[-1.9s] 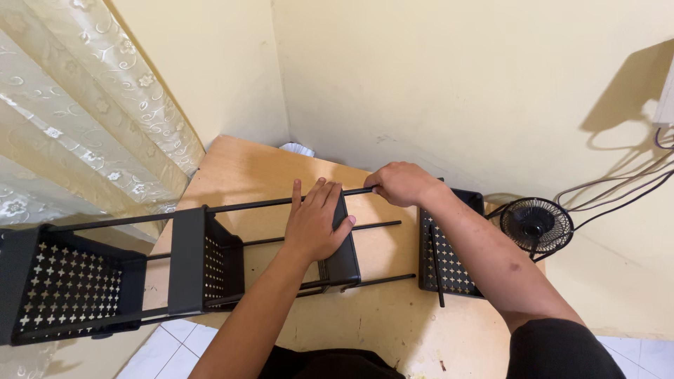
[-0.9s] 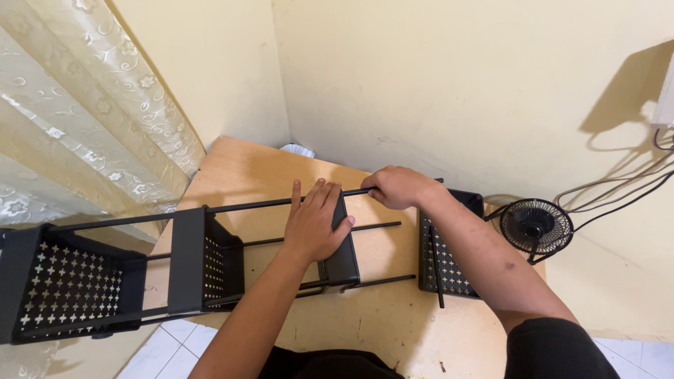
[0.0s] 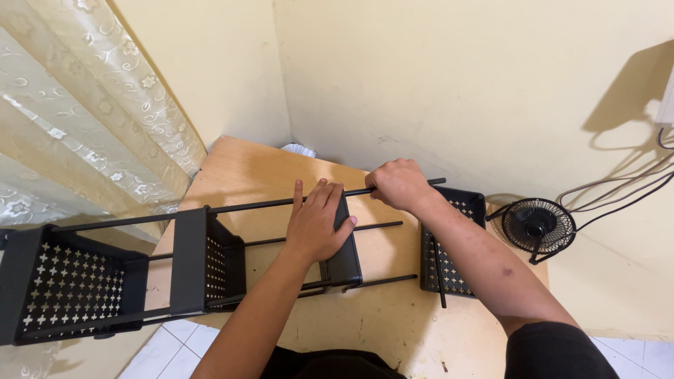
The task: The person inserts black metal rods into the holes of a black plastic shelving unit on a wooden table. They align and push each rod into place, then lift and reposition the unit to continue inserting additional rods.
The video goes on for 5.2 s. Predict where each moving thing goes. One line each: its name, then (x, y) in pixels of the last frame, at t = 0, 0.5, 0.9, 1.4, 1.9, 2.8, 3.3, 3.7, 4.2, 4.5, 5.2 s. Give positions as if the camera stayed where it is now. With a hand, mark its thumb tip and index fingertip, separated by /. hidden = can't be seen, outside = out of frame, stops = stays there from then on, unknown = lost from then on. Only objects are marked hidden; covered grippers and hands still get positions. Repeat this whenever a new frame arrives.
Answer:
right hand: (375, 196)/(376, 190) (377, 195)/(370, 190) (375, 195)/(371, 191) (375, 195)/(374, 190) (375, 198)/(374, 189) (374, 194)/(372, 189) (374, 196)/(375, 188) (373, 196)/(368, 195) (374, 200)/(373, 193) (362, 203)/(362, 191) (372, 203)/(372, 195)

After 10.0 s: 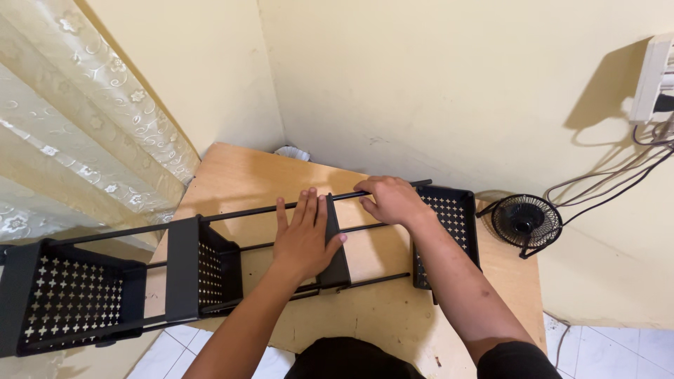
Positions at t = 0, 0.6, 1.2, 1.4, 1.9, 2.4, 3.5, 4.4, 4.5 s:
left hand: (343, 236)/(318, 195) (352, 249)/(323, 203) (352, 249)/(324, 203) (351, 248)/(323, 203) stops
right hand: (364, 200)/(359, 191) (365, 197)/(362, 186) (375, 188)/(370, 197) (372, 185)/(370, 195) (372, 190)/(371, 189) (365, 187)/(369, 195) stops

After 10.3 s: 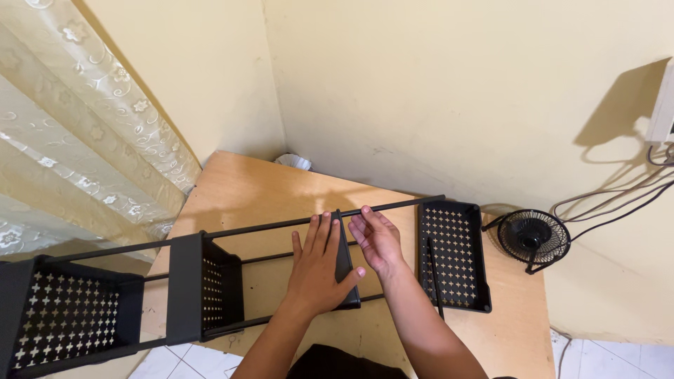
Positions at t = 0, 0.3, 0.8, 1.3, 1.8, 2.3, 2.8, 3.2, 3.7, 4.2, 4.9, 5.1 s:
black metal rod: (393, 205) (393, 206) (393, 206) (394, 207) (393, 206) (392, 205) (394, 208) (394, 206) (393, 207) (392, 204) (409, 208) (427, 227)
right hand: (367, 209)/(365, 213) (367, 211)/(367, 209) (365, 209)/(365, 214) (364, 209)/(362, 217) (363, 210)/(365, 216) (364, 209)/(364, 215) (364, 208)/(362, 217) (365, 209)/(366, 214) (363, 209)/(364, 214) (363, 207)/(362, 210) (384, 219)/(386, 210) (406, 244)/(406, 235)

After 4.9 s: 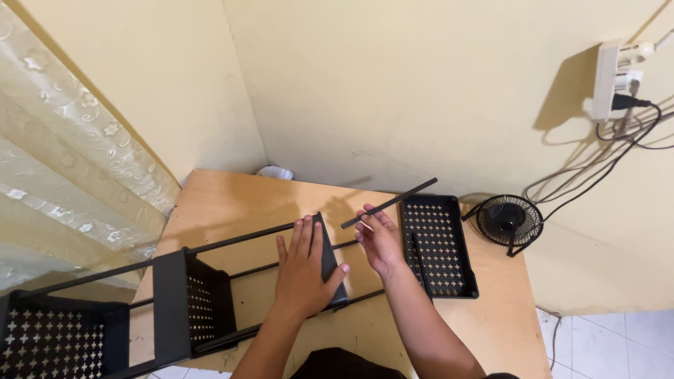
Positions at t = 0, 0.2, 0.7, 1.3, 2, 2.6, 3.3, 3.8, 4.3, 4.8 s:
black plastic shelving unit: (187, 302) (188, 303) (188, 313) (206, 311) (203, 310) (196, 302) (184, 307) (188, 334) (178, 325) (174, 315)
black metal rod: (389, 203) (409, 220) (433, 267) stops
left hand: (345, 267)/(313, 223) (343, 266)/(313, 223) (336, 265)/(309, 225) (330, 256)/(314, 226) (324, 254)/(311, 237) (225, 346)/(210, 341) (173, 351)/(189, 320) (185, 371)/(203, 336) (201, 333)/(184, 313) (232, 318)/(175, 312)
right hand: (365, 217)/(366, 207) (390, 239)/(389, 230) (432, 285)/(438, 271) (440, 287)/(442, 281) (404, 291)/(403, 285) (374, 317)/(371, 304) (325, 296)/(338, 264) (333, 267)/(338, 245) (321, 266)/(335, 234) (321, 277)/(326, 239)

